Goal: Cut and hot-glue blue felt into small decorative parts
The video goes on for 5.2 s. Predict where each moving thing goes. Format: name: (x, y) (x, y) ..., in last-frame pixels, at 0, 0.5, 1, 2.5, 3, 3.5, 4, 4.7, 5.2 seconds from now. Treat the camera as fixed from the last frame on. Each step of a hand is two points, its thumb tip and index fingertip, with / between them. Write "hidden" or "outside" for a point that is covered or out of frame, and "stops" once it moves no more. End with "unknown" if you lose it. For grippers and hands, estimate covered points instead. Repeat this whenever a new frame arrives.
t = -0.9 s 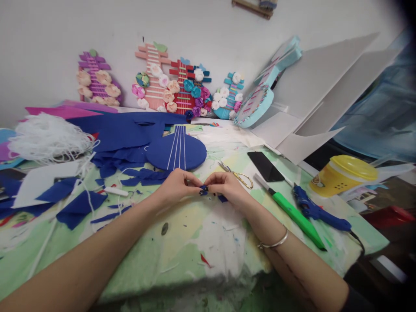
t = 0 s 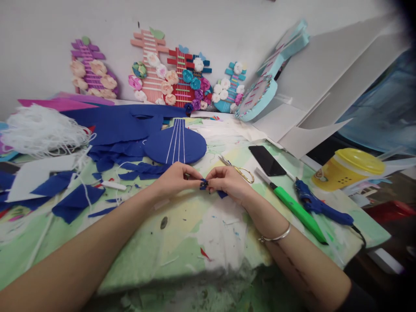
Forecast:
right hand: (208, 185)/(207, 183) (207, 186)/(205, 184) (208, 183)/(205, 183) (208, 185)/(207, 186) (209, 189)/(204, 188) (208, 186)/(206, 185) (210, 185)/(209, 183) (302, 198)/(296, 190) (324, 212)/(318, 198)

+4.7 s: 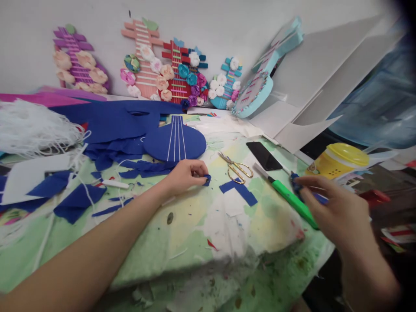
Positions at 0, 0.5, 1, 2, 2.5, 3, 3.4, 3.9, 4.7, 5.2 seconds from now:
small blue felt-covered piece: (207, 180) (208, 176) (210, 177) (214, 181) stops
blue hot glue gun: (299, 186) (305, 191) (293, 192) (254, 197) (257, 198) (258, 198) (263, 196) (262, 198) (294, 213) (303, 217)
left hand: (207, 180)/(208, 179) (210, 176)/(208, 174) (211, 178)/(210, 176) (213, 183)/(212, 181) (214, 183)/(213, 181) (215, 183)/(213, 182) (215, 183)/(213, 181) (215, 184)/(213, 182) (217, 184)/(218, 182) (215, 183)/(218, 181)
right hand: (299, 190)/(294, 183) (316, 202)/(311, 190) unknown

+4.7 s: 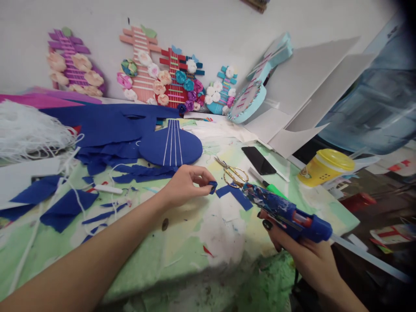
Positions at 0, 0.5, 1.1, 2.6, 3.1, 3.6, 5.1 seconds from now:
blue hot glue gun: (288, 217) (296, 220) (305, 190) hidden (253, 211) (255, 211) (317, 178)
right hand: (269, 224)/(263, 215) (274, 228)/(268, 217) (300, 200)/(305, 197) unknown

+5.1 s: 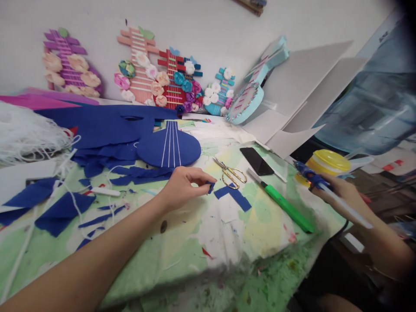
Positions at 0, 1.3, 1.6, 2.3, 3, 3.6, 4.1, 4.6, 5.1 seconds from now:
small blue felt-covered piece: (211, 187) (208, 171) (209, 176) (205, 173) (203, 172) (202, 177) stops
blue hot glue gun: (313, 178) (303, 190) stops
left hand: (209, 186)/(216, 183) (209, 173)/(205, 159) (212, 176)/(206, 160) (208, 173)/(202, 158) (205, 172)/(197, 157) (206, 180)/(203, 163) (201, 178)/(201, 162) (194, 176)/(203, 161) (198, 174)/(203, 153)
right hand: (310, 187)/(308, 180) (209, 164)/(211, 171) (211, 168)/(214, 174) (215, 161)/(211, 168) (212, 173)/(204, 167) (209, 174)/(208, 178) (213, 168)/(215, 175) (216, 164)/(216, 166) (203, 177)/(202, 173)

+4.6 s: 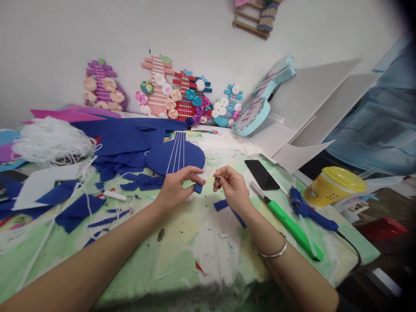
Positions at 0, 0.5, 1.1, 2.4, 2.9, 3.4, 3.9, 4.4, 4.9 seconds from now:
small blue felt-covered piece: (198, 188) (199, 189) (206, 180) (197, 179) (191, 174) (190, 174) (192, 174) (195, 177) (195, 178)
gold-handled scissors: (242, 187) (242, 187) (242, 187) (228, 182) (220, 174) (211, 185) stops
left hand: (194, 186)/(203, 173) (197, 185)/(203, 165) (193, 170)/(192, 178) (198, 181)/(203, 176) (194, 175)/(196, 171) (193, 175)/(195, 176) (195, 175)/(199, 172) (198, 176)/(204, 177) (196, 178)/(202, 180)
right hand: (216, 176)/(215, 178) (202, 189)/(201, 184) (207, 182)/(207, 177) (232, 190)/(236, 182) (212, 180)/(219, 178) (198, 193)/(210, 190) (201, 190)/(216, 192) (203, 193)/(214, 186) (203, 194)/(214, 188)

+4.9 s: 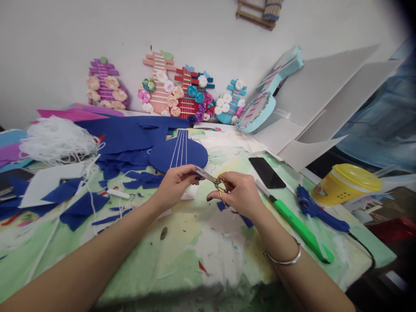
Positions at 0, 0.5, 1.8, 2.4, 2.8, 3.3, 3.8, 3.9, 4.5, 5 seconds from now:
small blue felt-covered piece: (198, 176) (199, 178) (198, 179) (201, 172) (200, 173) (200, 174) (200, 174) (200, 174) (198, 171) (203, 166)
gold-handled scissors: (217, 183) (219, 184) (220, 184) (220, 181) (220, 181) (220, 181) (220, 181) (220, 181) (234, 173) (234, 168)
left hand: (199, 176)/(205, 179) (198, 178)/(205, 179) (203, 175)/(204, 180) (202, 174)/(201, 171) (202, 175)/(202, 171) (202, 175)/(202, 173) (203, 176)/(202, 175) (203, 176)/(202, 174) (202, 175)/(197, 171) (208, 169)/(201, 168)
right hand: (206, 192)/(217, 186) (208, 194)/(221, 190) (208, 193)/(224, 191) (209, 189)/(222, 186) (209, 190)/(222, 186) (208, 191)/(223, 187) (209, 189)/(223, 187) (210, 188)/(224, 187) (237, 178)/(236, 172) (231, 183)/(226, 180)

